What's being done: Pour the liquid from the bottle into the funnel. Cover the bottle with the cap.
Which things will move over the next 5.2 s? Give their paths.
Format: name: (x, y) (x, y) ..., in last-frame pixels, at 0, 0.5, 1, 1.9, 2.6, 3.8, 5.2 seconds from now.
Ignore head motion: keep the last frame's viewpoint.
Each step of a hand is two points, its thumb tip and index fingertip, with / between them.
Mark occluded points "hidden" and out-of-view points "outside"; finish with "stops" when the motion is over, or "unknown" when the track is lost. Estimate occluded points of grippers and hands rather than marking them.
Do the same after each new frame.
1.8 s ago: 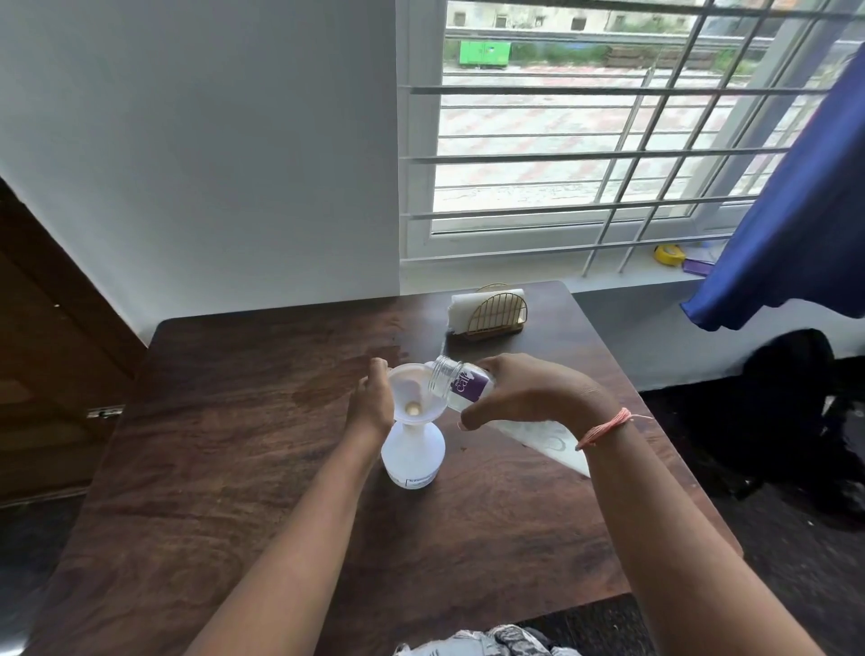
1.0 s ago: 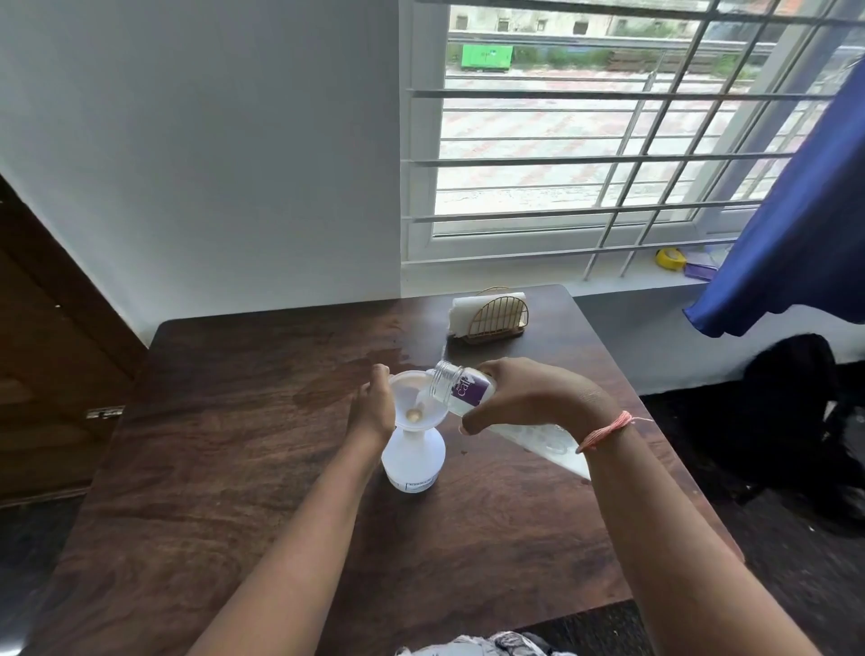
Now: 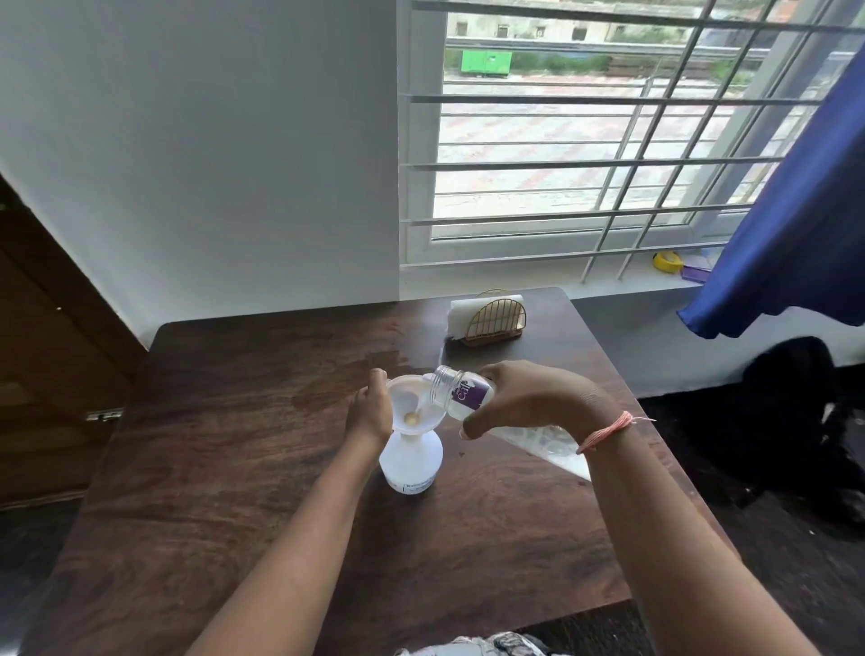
clear bottle with purple label: (524, 433) (519, 438) (515, 431) (493, 407) (473, 417) (471, 422) (469, 408)
white plastic funnel: (414, 404) (411, 404) (411, 404) (414, 402) (408, 396) (318, 458) (362, 494)
purple bottle cap: hidden hidden hidden hidden hidden (375, 412) (385, 382)
left hand: (374, 373)/(396, 387) (375, 370)/(399, 394) (376, 369)/(399, 394) (375, 368)/(395, 394) (381, 368)/(403, 386) (316, 480)/(317, 457) (390, 393)/(386, 386)
right hand: (460, 432)/(469, 408) (453, 440)/(467, 405) (453, 433)/(467, 383) (457, 413)/(459, 350) (453, 418)/(472, 386) (451, 398)/(472, 360) (462, 414)/(460, 367)

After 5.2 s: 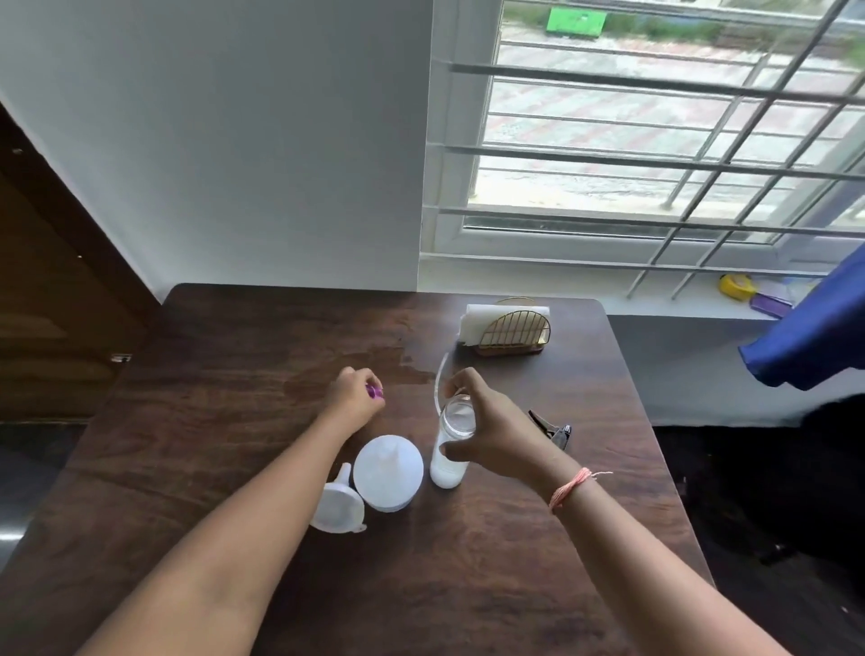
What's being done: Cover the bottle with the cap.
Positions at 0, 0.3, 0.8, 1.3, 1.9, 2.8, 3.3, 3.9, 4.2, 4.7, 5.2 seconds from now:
clear bottle with purple label: (453, 444) (453, 441) (462, 466) (518, 456) (475, 439) (284, 423) (264, 424) (215, 357) (247, 336) (253, 291) (257, 288)
purple bottle cap: (373, 391) (415, 343) (484, 410) (497, 362) (415, 337) (183, 296) (151, 297) (90, 260) (190, 241) (236, 251) (241, 247)
left hand: (383, 397)/(380, 389) (424, 347)/(406, 329) (487, 420)/(479, 395) (493, 344)/(471, 332) (376, 339)/(379, 316) (188, 279)/(230, 262) (218, 302)/(207, 278) (147, 263)/(137, 245) (239, 310)/(258, 297) (273, 289)/(244, 270) (280, 293)/(260, 275)
right hand: (445, 449)/(452, 394) (438, 449)/(452, 396) (437, 440)/(456, 403) (449, 412)/(480, 359) (407, 392)/(451, 336) (188, 359)/(255, 319) (161, 359)/(222, 316) (196, 403)/(216, 378) (217, 377)/(249, 333) (305, 350)/(325, 334) (325, 352)/(334, 348)

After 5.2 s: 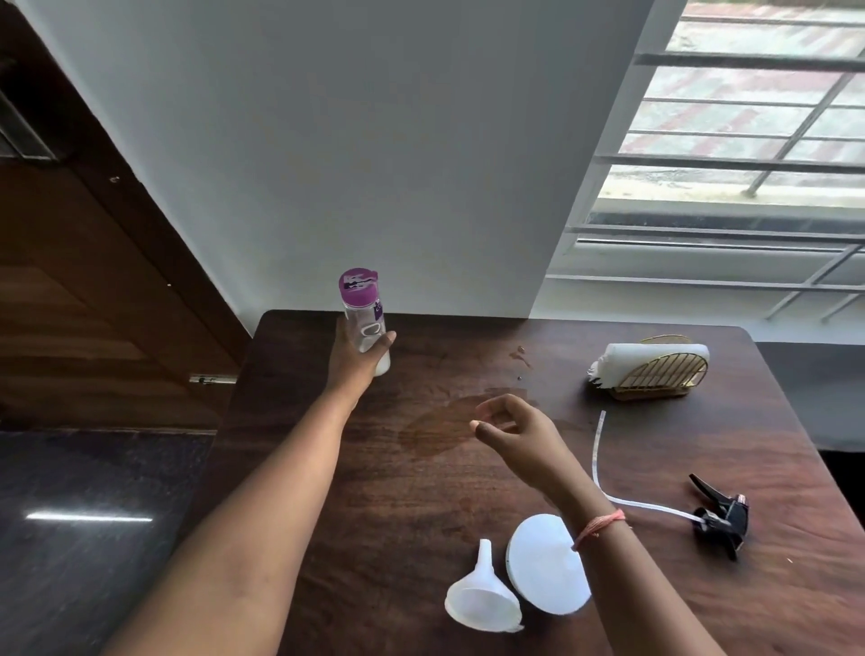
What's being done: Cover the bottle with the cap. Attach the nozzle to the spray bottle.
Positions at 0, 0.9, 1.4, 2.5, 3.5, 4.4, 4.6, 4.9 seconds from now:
white spray bottle body: (547, 564) (547, 564) (547, 564) (547, 564) (547, 564) (562, 567) stops
black spray nozzle with tube: (722, 518) (722, 518) (725, 521) outside (792, 452) (635, 511) (594, 531) (576, 533)
left hand: (396, 335)/(370, 312) (723, 514)/(715, 493) (709, 520)/(701, 507) (662, 452)/(678, 448) (596, 547)/(595, 534) (614, 563)/(605, 544) (624, 570)/(595, 541) (597, 581)/(596, 544)
right hand: (471, 420)/(477, 411) (744, 442)/(751, 439) (796, 505)/(796, 492) outside (854, 500)/outside (649, 553)/(636, 509) (611, 567)/(598, 531) (586, 568)/(579, 533)

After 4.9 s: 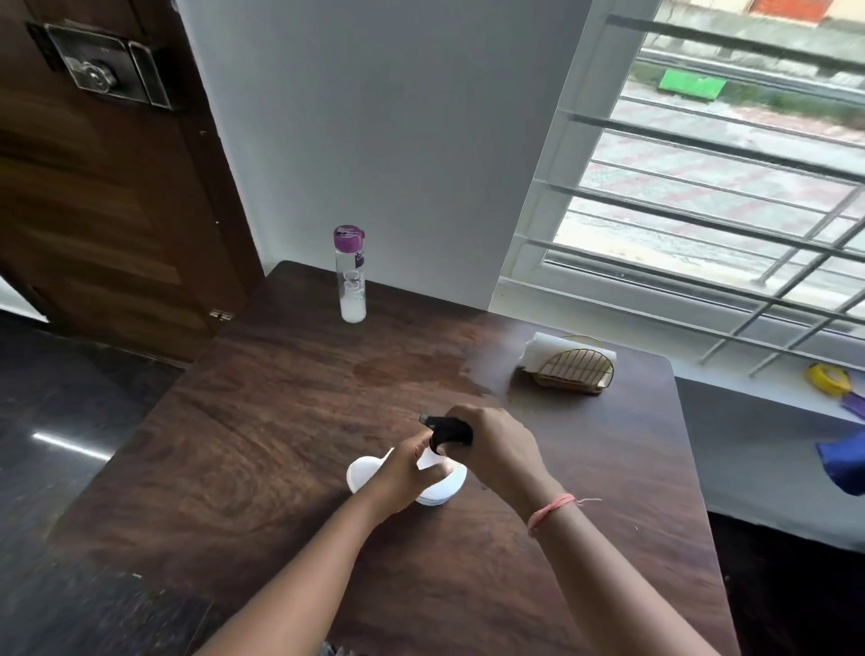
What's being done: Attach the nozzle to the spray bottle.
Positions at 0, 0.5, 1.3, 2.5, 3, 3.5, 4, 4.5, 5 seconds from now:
white spray bottle body: (441, 477) (446, 478) (482, 468) (515, 465) (499, 494) (510, 506) (532, 497) (536, 500) (537, 505)
black spray nozzle with tube: (447, 430) (448, 429) (490, 422) (530, 426) (526, 449) (543, 472) (581, 478) (602, 485) (591, 478)
left hand: (452, 465)/(459, 442) (453, 463)/(452, 441) (486, 469)/(491, 424) (542, 482)/(514, 429) (533, 497)/(524, 464) (559, 504)/(519, 446) (566, 507)/(545, 467) (581, 511)/(568, 476) (574, 507)/(552, 482)
right hand: (441, 442)/(445, 422) (455, 430)/(456, 425) (483, 425)/(501, 415) (529, 435)/(541, 425) (521, 459)/(531, 449) (543, 482)/(541, 460) (564, 488)/(584, 478) (586, 494)/(593, 473) (587, 481)/(599, 488)

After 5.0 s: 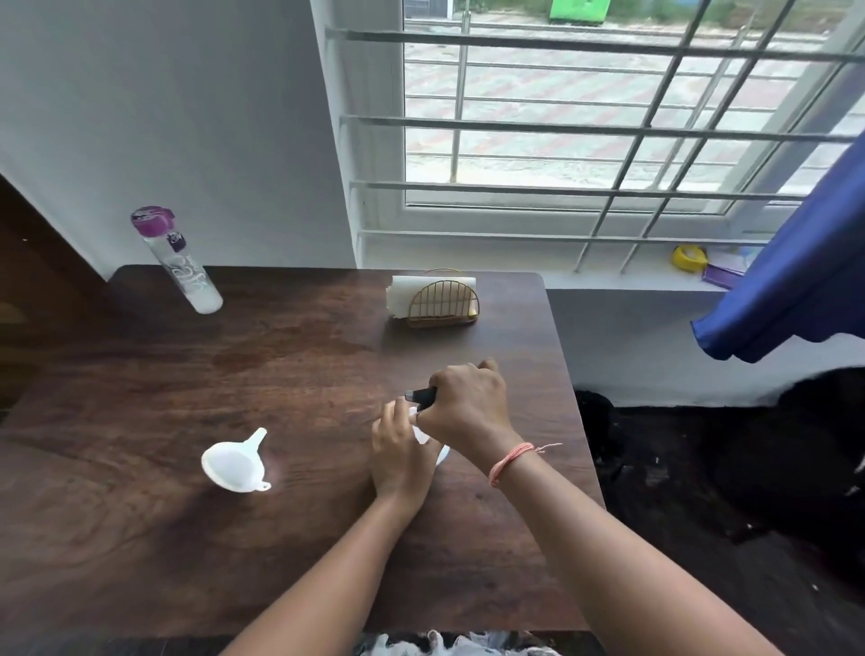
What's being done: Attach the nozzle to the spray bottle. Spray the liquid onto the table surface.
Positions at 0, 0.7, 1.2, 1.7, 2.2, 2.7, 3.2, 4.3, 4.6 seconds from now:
white plastic funnel: (234, 464) (234, 464) (234, 464) (315, 320) (324, 305) stops
white spray bottle body: (430, 440) (387, 399) (236, 315) (262, 283) (263, 288) (336, 347) (446, 435) (554, 540) (567, 549)
black spray nozzle with tube: (424, 398) (374, 338) (227, 261) (257, 239) (260, 250) (300, 292) (450, 333) (501, 433) (516, 436)
left hand: (437, 431)/(414, 413) (401, 367)/(388, 365) (243, 291)/(233, 290) (265, 262)/(258, 260) (267, 270)/(263, 269) (283, 310)/(284, 305) (424, 411)/(451, 428) (341, 406)/(342, 396) (339, 419)/(337, 411)
right hand: (423, 401)/(438, 404) (395, 316)/(404, 320) (235, 476)/(242, 419) (327, 313)/(318, 296) (333, 303)/(332, 280) (261, 304)/(311, 273) (419, 341)/(425, 321) (483, 436)/(510, 454) (498, 437)/(523, 458)

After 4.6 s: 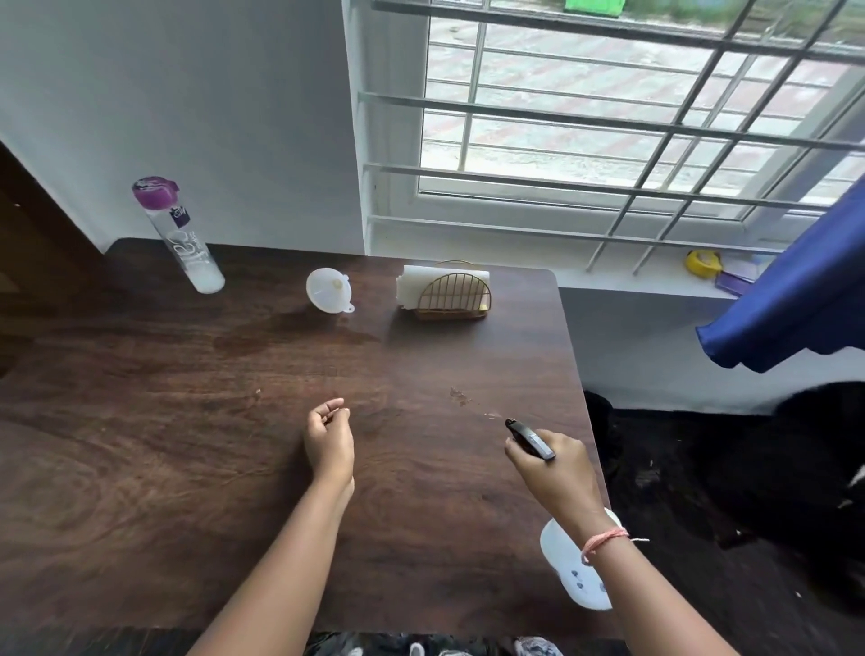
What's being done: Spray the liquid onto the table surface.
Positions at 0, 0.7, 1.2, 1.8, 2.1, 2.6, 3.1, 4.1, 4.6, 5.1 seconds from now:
white spray bottle body: (580, 560) (407, 522) (312, 497) (426, 506) (531, 563) (687, 601) (430, 479) (256, 272) stops
black spray nozzle with tube: (530, 440) (302, 450) (204, 411) (347, 404) (424, 477) (658, 461) (432, 371) (240, 210) (233, 212) (233, 212)
left hand: (346, 411)/(344, 403) (80, 419)/(71, 413) outside (88, 330)/(89, 322) (153, 332)/(153, 320) (253, 370)/(253, 359) (453, 453)/(452, 416) (257, 260)/(261, 250) (225, 288)/(220, 274) (409, 264)/(405, 265)
right hand: (512, 440)/(536, 464) (296, 466)/(328, 468) (210, 428)/(239, 436) (342, 424)/(338, 411) (409, 508)/(397, 485) (618, 449)/(635, 475) (400, 389)/(413, 366) (358, 362)/(362, 351) (380, 362)/(379, 351) (427, 386)/(441, 392)

